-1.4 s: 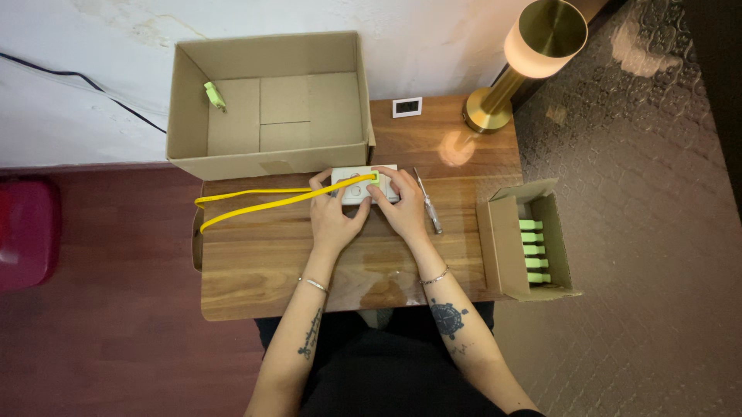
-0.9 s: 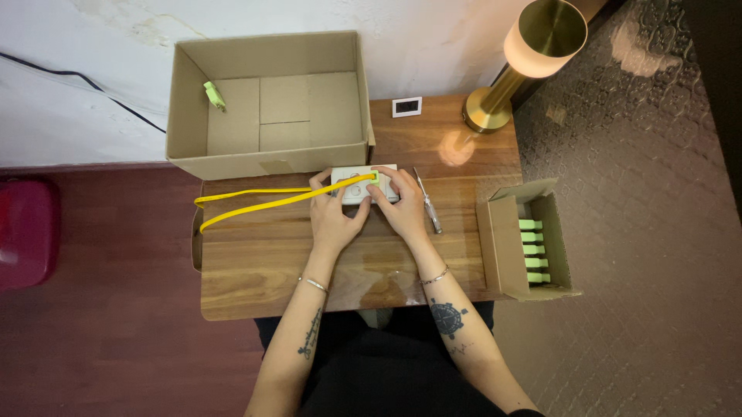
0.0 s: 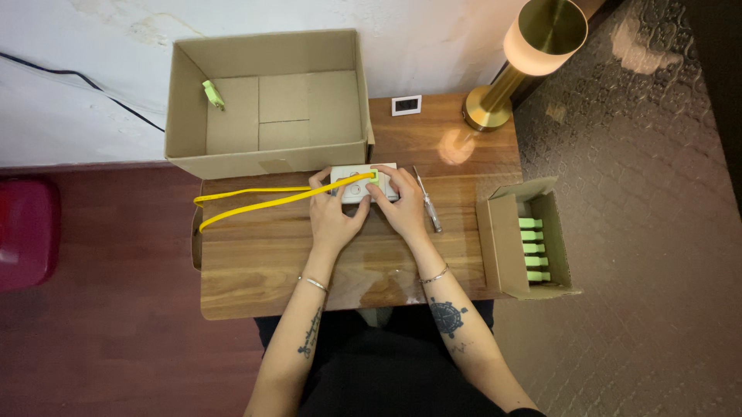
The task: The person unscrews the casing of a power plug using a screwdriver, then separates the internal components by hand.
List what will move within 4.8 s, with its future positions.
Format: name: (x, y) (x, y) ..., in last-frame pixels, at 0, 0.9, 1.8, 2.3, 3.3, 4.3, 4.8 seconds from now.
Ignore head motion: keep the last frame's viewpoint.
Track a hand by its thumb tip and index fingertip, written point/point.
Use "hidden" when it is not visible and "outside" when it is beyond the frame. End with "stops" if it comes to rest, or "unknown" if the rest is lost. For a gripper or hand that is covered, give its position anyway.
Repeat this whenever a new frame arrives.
left hand: (371, 198)/(357, 177) (370, 197)/(358, 178) (353, 183)/(345, 180) (357, 184)/(341, 179) (363, 187)/(351, 174) (372, 198)/(358, 171) (372, 197)/(358, 170)

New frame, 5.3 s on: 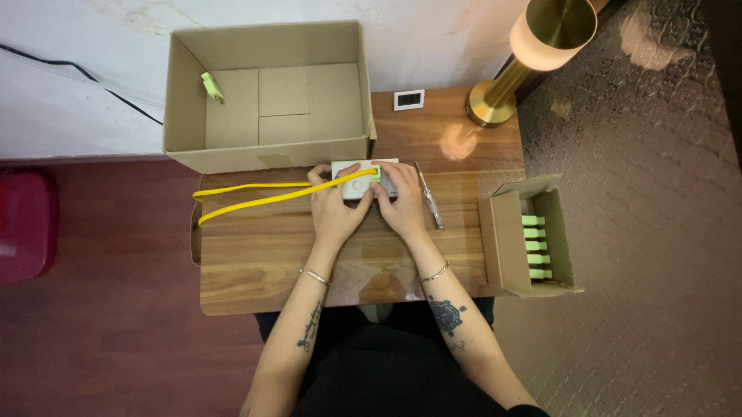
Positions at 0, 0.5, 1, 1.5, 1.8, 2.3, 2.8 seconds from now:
light green power plug on yellow cord: (376, 174) (376, 173) (375, 173) (376, 173) (377, 173) (379, 172) (401, 205)
left hand: (374, 192)/(360, 165) (373, 192)/(359, 165) (375, 192)/(359, 165) (375, 191)/(360, 164) (376, 191)/(359, 165) (375, 190)/(359, 165) (380, 230)/(374, 229)
right hand: (372, 183)/(375, 163) (372, 182)/(376, 163) (373, 181)/(376, 163) (372, 181)/(375, 165) (373, 181)/(377, 165) (375, 178)/(377, 162) (394, 214)/(401, 200)

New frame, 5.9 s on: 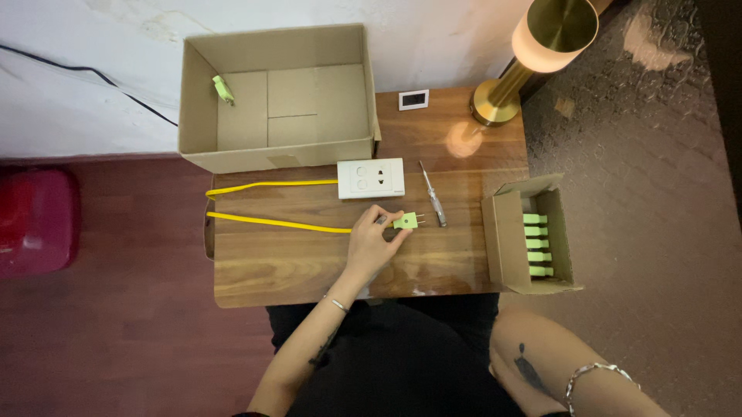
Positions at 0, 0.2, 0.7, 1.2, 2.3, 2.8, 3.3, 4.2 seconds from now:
clear-handled screwdriver: (432, 196) (432, 196) (432, 193) (446, 202) (423, 200) stops

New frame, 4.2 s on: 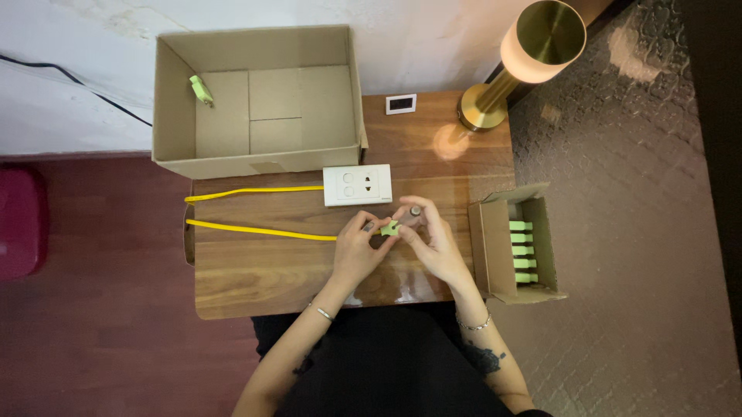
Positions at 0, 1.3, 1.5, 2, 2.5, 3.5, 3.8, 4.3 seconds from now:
clear-handled screwdriver: (408, 217) (395, 222) (400, 231) (401, 220) (408, 229) (398, 223) (398, 219) (405, 224)
right hand: (402, 226)/(402, 199) (396, 229)/(388, 206) (382, 241)/(389, 215) (404, 222)/(388, 206) (388, 233)/(401, 226) (393, 228)/(388, 219) (407, 222)/(390, 203) (392, 227)/(397, 218)

